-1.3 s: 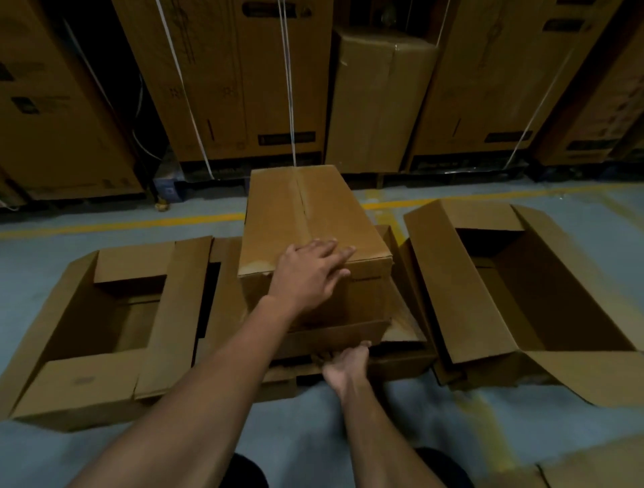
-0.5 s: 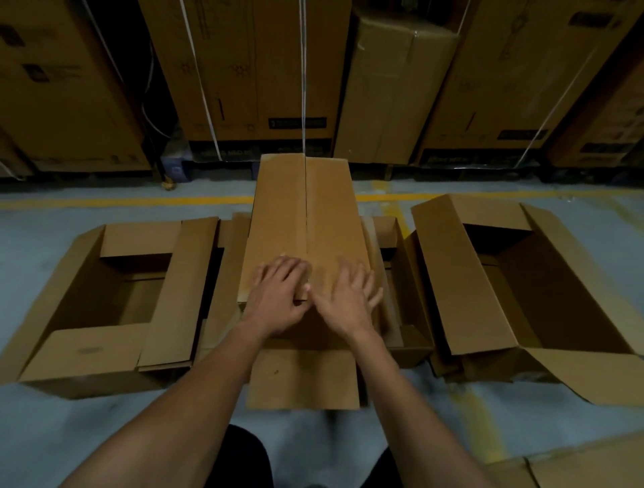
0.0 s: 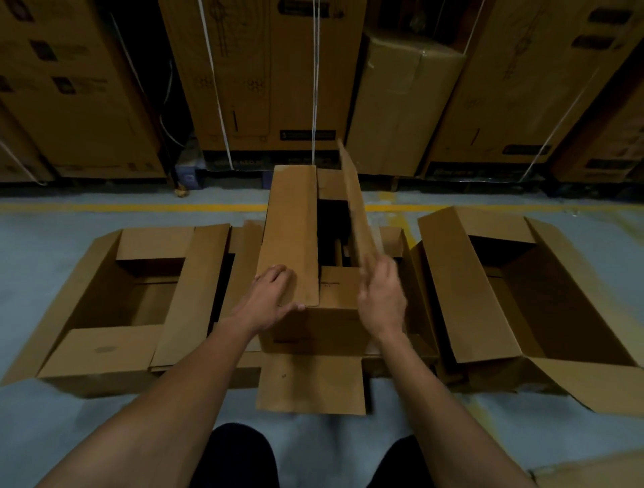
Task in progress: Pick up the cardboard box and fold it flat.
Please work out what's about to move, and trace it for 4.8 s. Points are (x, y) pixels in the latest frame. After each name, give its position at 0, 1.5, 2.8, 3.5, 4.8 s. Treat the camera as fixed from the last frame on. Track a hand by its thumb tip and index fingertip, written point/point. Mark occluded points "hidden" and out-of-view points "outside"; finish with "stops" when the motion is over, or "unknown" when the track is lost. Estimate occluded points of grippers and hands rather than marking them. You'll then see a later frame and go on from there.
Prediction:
brown Crompton cardboard box: (316, 267) (322, 271) (311, 272) (315, 282) (314, 274)
left hand: (302, 305)/(289, 269) (307, 270)/(312, 235) (297, 281)/(286, 257) (314, 314)/(310, 302) (322, 240)/(319, 218)
right hand: (362, 277)/(377, 252) (378, 298)/(384, 287) (379, 289)/(382, 282) (385, 265)/(383, 288) (367, 249)/(364, 235)

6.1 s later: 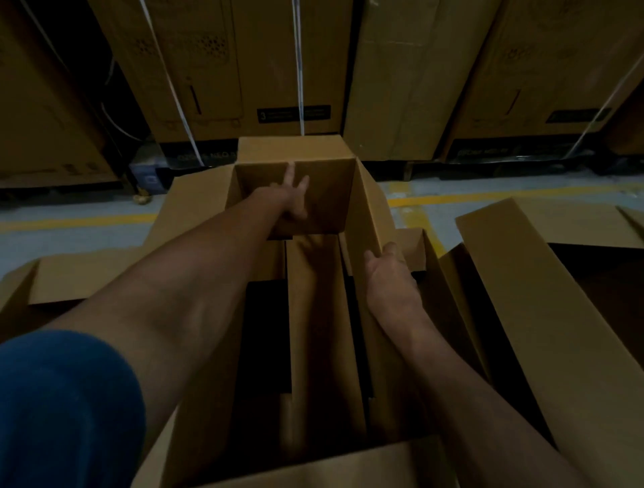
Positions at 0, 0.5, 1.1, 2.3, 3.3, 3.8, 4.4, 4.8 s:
brown Crompton cardboard box: (297, 312) (301, 324) (292, 354) hidden outside hidden hidden hidden
left hand: (301, 217)/(306, 174) (253, 323)/(245, 262) (183, 445)/(170, 406) unknown
right hand: (380, 274)/(371, 250) (392, 339)/(406, 277) (434, 409)/(430, 359) unknown

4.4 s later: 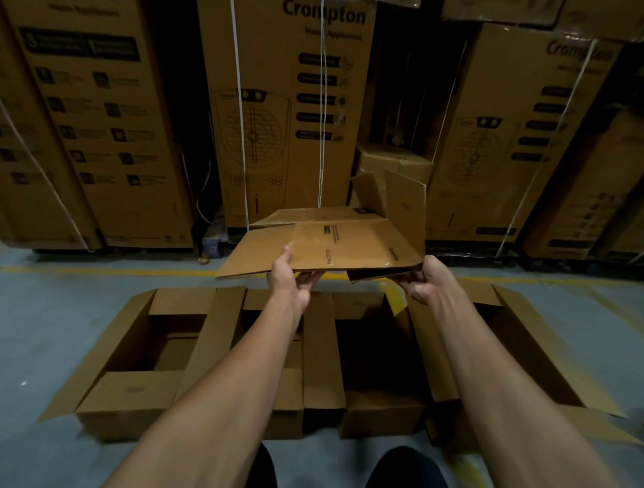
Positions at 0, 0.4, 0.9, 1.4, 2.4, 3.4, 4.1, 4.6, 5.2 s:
brown Crompton cardboard box: (337, 239) (336, 240) (340, 231) (358, 236) (602, 324) outside outside outside outside
left hand: (293, 249)/(300, 253) (291, 262)/(282, 251) (287, 244)/(281, 231) (297, 249)/(293, 237) (530, 337)/(530, 340) outside outside outside outside
right hand: (409, 263)/(397, 258) (401, 265)/(389, 268) (423, 265)/(401, 280) (401, 280)/(414, 277) outside outside outside outside outside

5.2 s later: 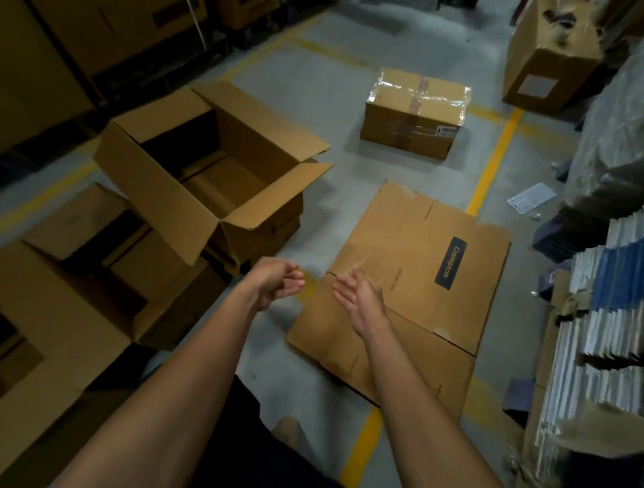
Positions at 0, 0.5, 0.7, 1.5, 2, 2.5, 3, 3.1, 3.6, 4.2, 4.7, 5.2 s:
brown Crompton cardboard box: (213, 171) (213, 171) (208, 173) (169, 184) (142, 198) (45, 206) outside outside outside outside outside outside
left hand: (292, 266)/(298, 269) (218, 256)/(228, 251) (226, 260)/(232, 253) (198, 270)/(202, 274) (140, 281)/(179, 268) unknown
right hand: (351, 266)/(346, 273) (237, 191)/(272, 164) (235, 245)/(235, 215) (143, 244)/(148, 248) (77, 247)/(86, 254) outside outside outside outside (81, 316)/(75, 330) outside outside

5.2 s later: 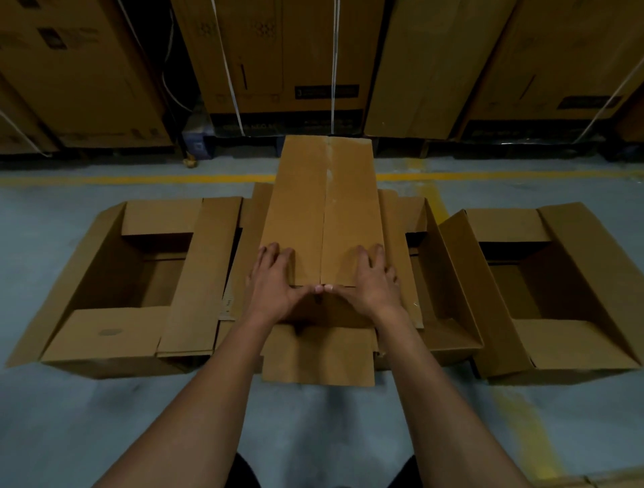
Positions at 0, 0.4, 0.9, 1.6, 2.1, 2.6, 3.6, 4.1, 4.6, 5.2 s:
brown Crompton cardboard box: (324, 247) (326, 249) (332, 237) (330, 244) (330, 254) (334, 255) (332, 262) (329, 279) (329, 270) (330, 268)
left hand: (320, 283)/(287, 247) (310, 266)/(286, 242) (248, 243)/(212, 245) (278, 256)/(266, 256) (287, 257)/(274, 234) (311, 226)/(301, 236) (336, 322)/(342, 316) (350, 299)/(343, 303) (332, 240)/(323, 218) (334, 196)/(330, 156)
right hand: (326, 286)/(362, 247) (349, 252)/(370, 235) (430, 262)/(482, 240) (392, 267)/(398, 255) (394, 257)/(399, 245) (414, 229)/(386, 254) (385, 268)/(390, 254) (385, 284)/(391, 254) (389, 276)/(390, 238) (387, 277)/(390, 238)

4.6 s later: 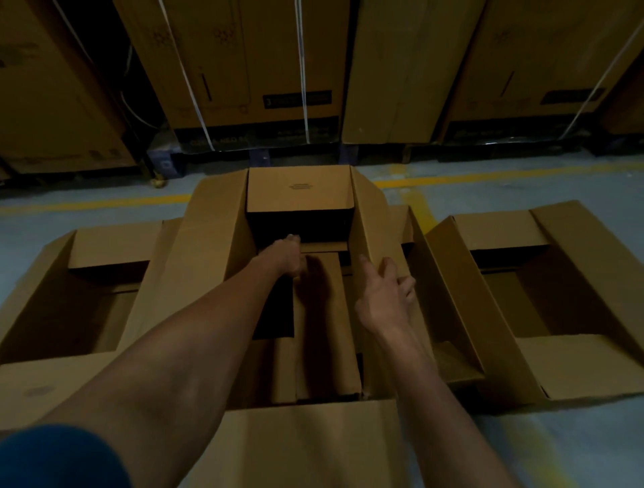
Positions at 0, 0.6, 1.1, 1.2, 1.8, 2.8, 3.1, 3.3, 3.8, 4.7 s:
brown Crompton cardboard box: (300, 297) (300, 296) (302, 296) (302, 297) (301, 290) (298, 293) (284, 264) (286, 243) (259, 256) (278, 73)
left hand: (303, 261)/(293, 236) (303, 211)/(294, 165) (304, 199)/(306, 159) (303, 201)/(306, 165) (265, 244)/(249, 208) (222, 333)/(208, 268) (183, 295)/(163, 211) (155, 279)/(130, 182) (40, 199)/(33, 91) unknown
right hand: (368, 301)/(366, 256) (367, 303)/(366, 256) (361, 300)/(361, 263) (361, 300)/(361, 264) (368, 301)/(365, 244) (387, 312)/(380, 281) (405, 294)/(395, 239) (430, 262)/(415, 223) (480, 280)/(443, 176) (473, 132)/(456, 119)

